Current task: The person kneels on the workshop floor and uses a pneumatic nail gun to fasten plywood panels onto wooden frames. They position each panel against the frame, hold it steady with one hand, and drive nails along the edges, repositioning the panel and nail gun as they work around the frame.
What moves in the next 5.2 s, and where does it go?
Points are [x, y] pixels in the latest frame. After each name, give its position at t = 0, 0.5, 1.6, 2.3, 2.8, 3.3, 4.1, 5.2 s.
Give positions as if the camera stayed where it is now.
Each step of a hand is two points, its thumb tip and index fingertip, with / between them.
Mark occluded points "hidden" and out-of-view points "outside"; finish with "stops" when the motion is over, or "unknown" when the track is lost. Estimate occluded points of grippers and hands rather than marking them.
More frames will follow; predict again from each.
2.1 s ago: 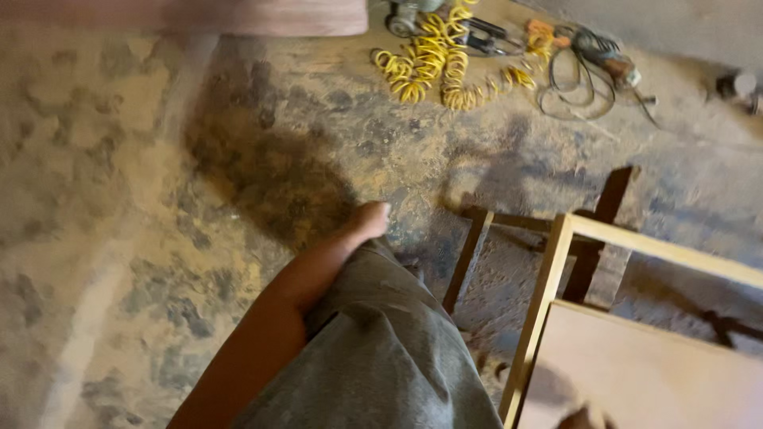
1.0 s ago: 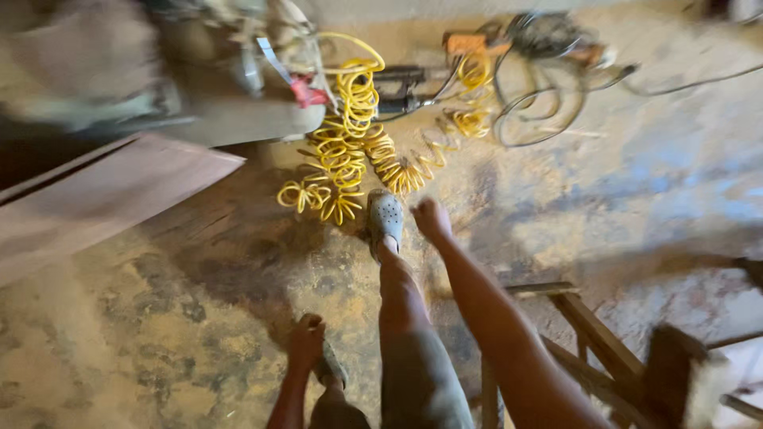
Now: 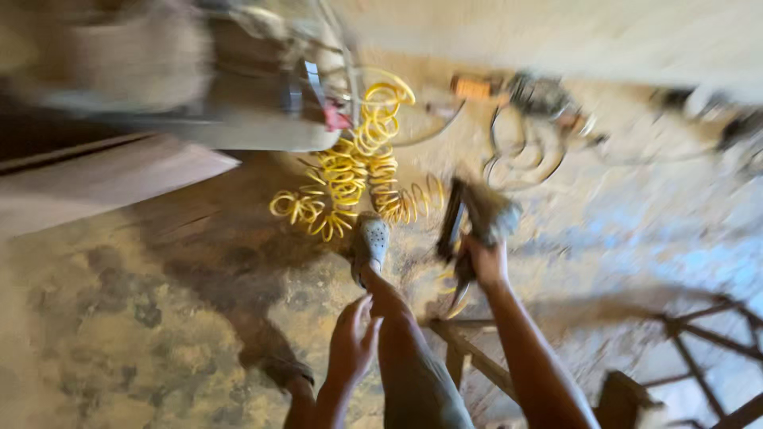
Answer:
pneumatic nail gun: [475, 224] outside outside outside outside outside outside hidden
yellow coiled air hose: [352, 179] outside hidden hidden hidden outside hidden hidden
left hand: [378, 322]/[366, 300] outside outside outside outside outside outside outside
right hand: [461, 236]/[462, 244] outside outside outside outside outside outside unknown

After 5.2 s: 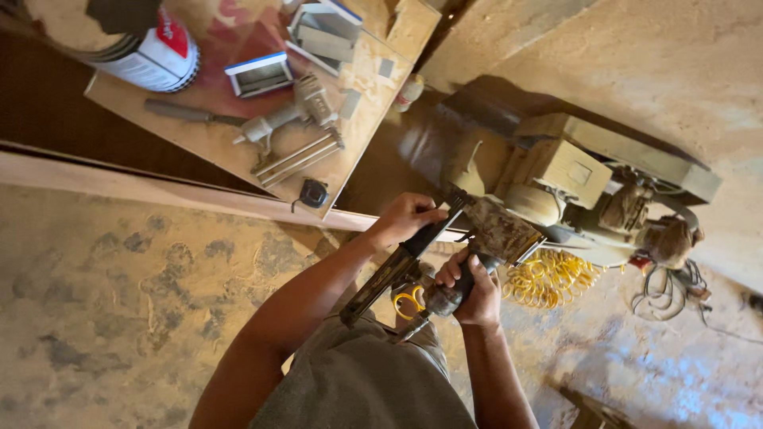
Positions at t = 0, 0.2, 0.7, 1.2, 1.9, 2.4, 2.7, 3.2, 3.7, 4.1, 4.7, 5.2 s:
pneumatic nail gun: [459, 256] [450, 250] [439, 254] [447, 269] [441, 267] [441, 268] [442, 270] [471, 297] outside outside outside outside
yellow coiled air hose: [548, 278] [537, 276] [524, 265] [524, 255] [523, 247] [524, 245] [530, 246] [563, 265] [654, 357] [670, 401] outside outside
long silver nail strip: hidden hidden hidden hidden hidden hidden hidden [320, 122] [554, 311] [541, 333] outside outside
left hand: [448, 213]/[433, 223] [439, 195]/[421, 211] [277, 101]/[273, 100] [264, 92]/[262, 74] [265, 76]/[265, 77] [272, 73]/[266, 73] [267, 68]/[261, 70] [311, 126]/[310, 125] [534, 310]/[541, 310] [532, 332]/[518, 337] outside outside
right hand: [476, 259]/[463, 259] [467, 247]/[453, 251] [461, 248]/[448, 255] [470, 263]/[457, 269] [462, 262]/[451, 268] [461, 264]/[449, 268] [462, 269]/[450, 274] [499, 301]/[484, 302] outside outside outside outside

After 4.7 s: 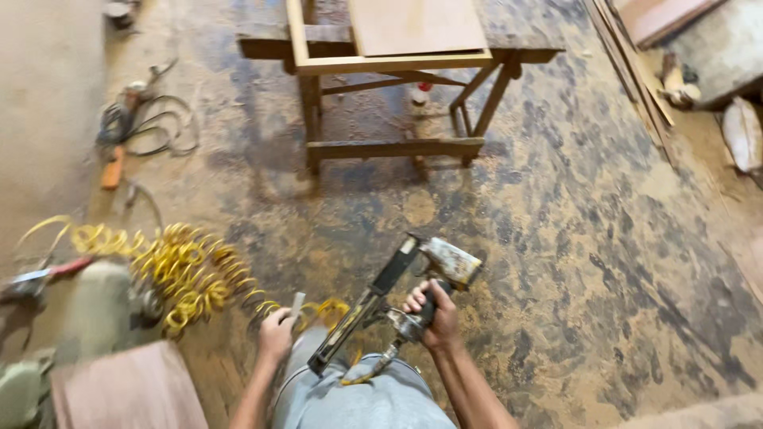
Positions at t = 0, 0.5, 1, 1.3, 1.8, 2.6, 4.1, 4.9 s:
pneumatic nail gun: [411, 286] [509, 225] [513, 124] [502, 76] [487, 61] [491, 58] [501, 73] [506, 57]
yellow coiled air hose: [197, 272] [223, 189] [270, 122] [322, 74] [316, 59] [294, 60] [330, 60] [316, 64]
long silver nail strip: [297, 306] [380, 139] [391, 46] [379, 47] stops
left hand: [291, 316]/[298, 311] [380, 134]/[379, 127] [408, 58]/[403, 58] [441, 74]/[443, 78] [417, 69]/[428, 71] [429, 73]/[440, 74] [453, 102]/[445, 75] [452, 100]/[446, 75]
right hand: [434, 282]/[425, 290] [538, 225]/[526, 226] [534, 119]/[525, 123] [521, 72]/[515, 77] [501, 59]/[497, 65] [498, 50]/[495, 56] [498, 77]/[500, 79] [509, 65]/[510, 65]

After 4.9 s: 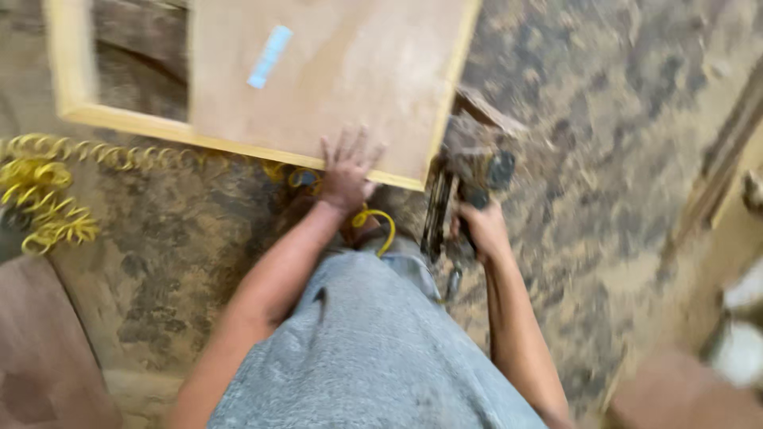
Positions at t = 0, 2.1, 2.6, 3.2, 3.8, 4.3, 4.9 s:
pneumatic nail gun: [465, 188] [449, 172] [437, 167] [438, 180] [373, 121] [167, 110] [172, 112]
yellow coiled air hose: [45, 191] [323, 203] [324, 200] [362, 204] [237, 198] [157, 222] [170, 224]
plywood panel: [324, 77] [362, 119] stops
right hand: [459, 207]/[459, 209] [459, 191]/[456, 185] [454, 186]/[455, 182] [450, 192]/[440, 154] [380, 133]/[374, 125] [184, 122]/[181, 127] [187, 125]/[190, 125]

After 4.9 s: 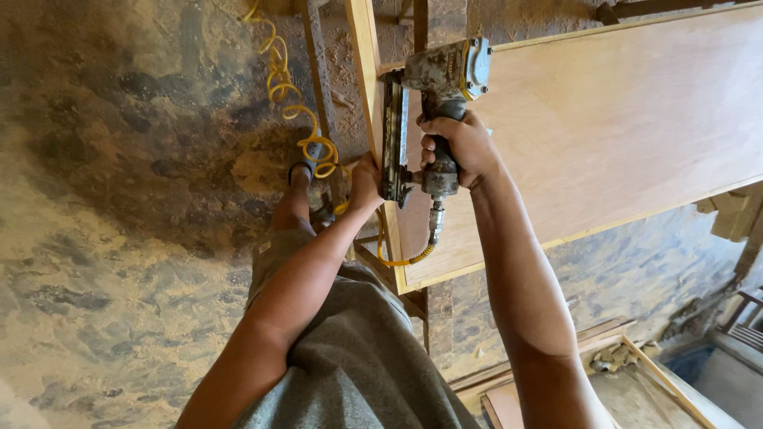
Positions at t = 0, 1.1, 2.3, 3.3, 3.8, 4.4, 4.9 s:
pneumatic nail gun: [434, 110] [445, 327] [464, 312] [469, 313] [450, 323] [456, 332] [437, 188]
yellow coiled air hose: [296, 113] [386, 269] [386, 267] [374, 222] [374, 235] [369, 231] [342, 206]
left hand: [398, 160]/[391, 158] [399, 217]/[388, 207] [331, 233]/[348, 228] [419, 268]/[381, 234] [416, 263]/[383, 234] [412, 258]/[376, 226] [400, 210]/[387, 190]
right hand: [428, 127]/[424, 124] [440, 342]/[442, 342] [456, 329]/[456, 316] [461, 329]/[458, 321] [444, 343]/[448, 342] [451, 350]/[452, 341] [432, 201]/[431, 194]

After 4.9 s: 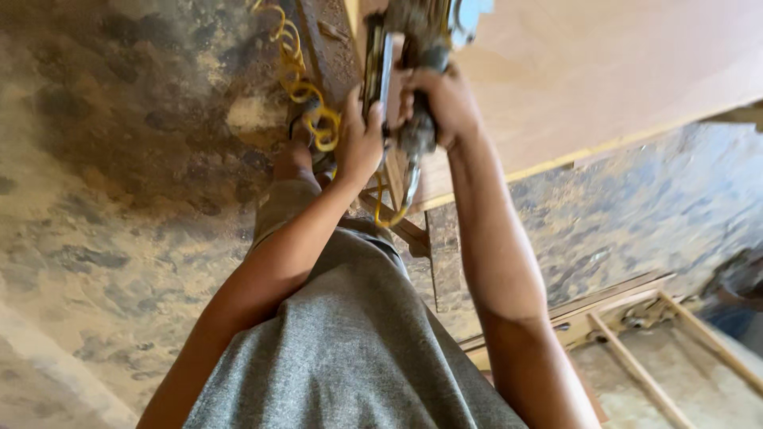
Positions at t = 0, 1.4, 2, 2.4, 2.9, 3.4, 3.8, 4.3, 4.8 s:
pneumatic nail gun: [415, 66] [425, 61] [429, 73] [431, 94] [427, 121] [423, 135] [416, 153] [408, 175] [406, 177]
yellow coiled air hose: [304, 95] [306, 94] [309, 101] [313, 105] [308, 116] [305, 111] [298, 110] [300, 114] [299, 105]
left hand: [379, 109]/[365, 88] [391, 112]/[367, 86] [397, 122]/[372, 100] [397, 138]/[374, 111] [395, 161]/[374, 136] [390, 173]/[372, 145] [384, 189]/[373, 159] [377, 207]/[371, 180] [372, 204]/[370, 185]
right hand: [409, 83]/[410, 76] [418, 77]/[408, 70] [424, 91]/[414, 82] [425, 112]/[417, 104] [421, 136]/[413, 126] [417, 152]/[409, 142] [411, 170]/[404, 163] [402, 192]/[397, 187] [402, 194]/[401, 191]

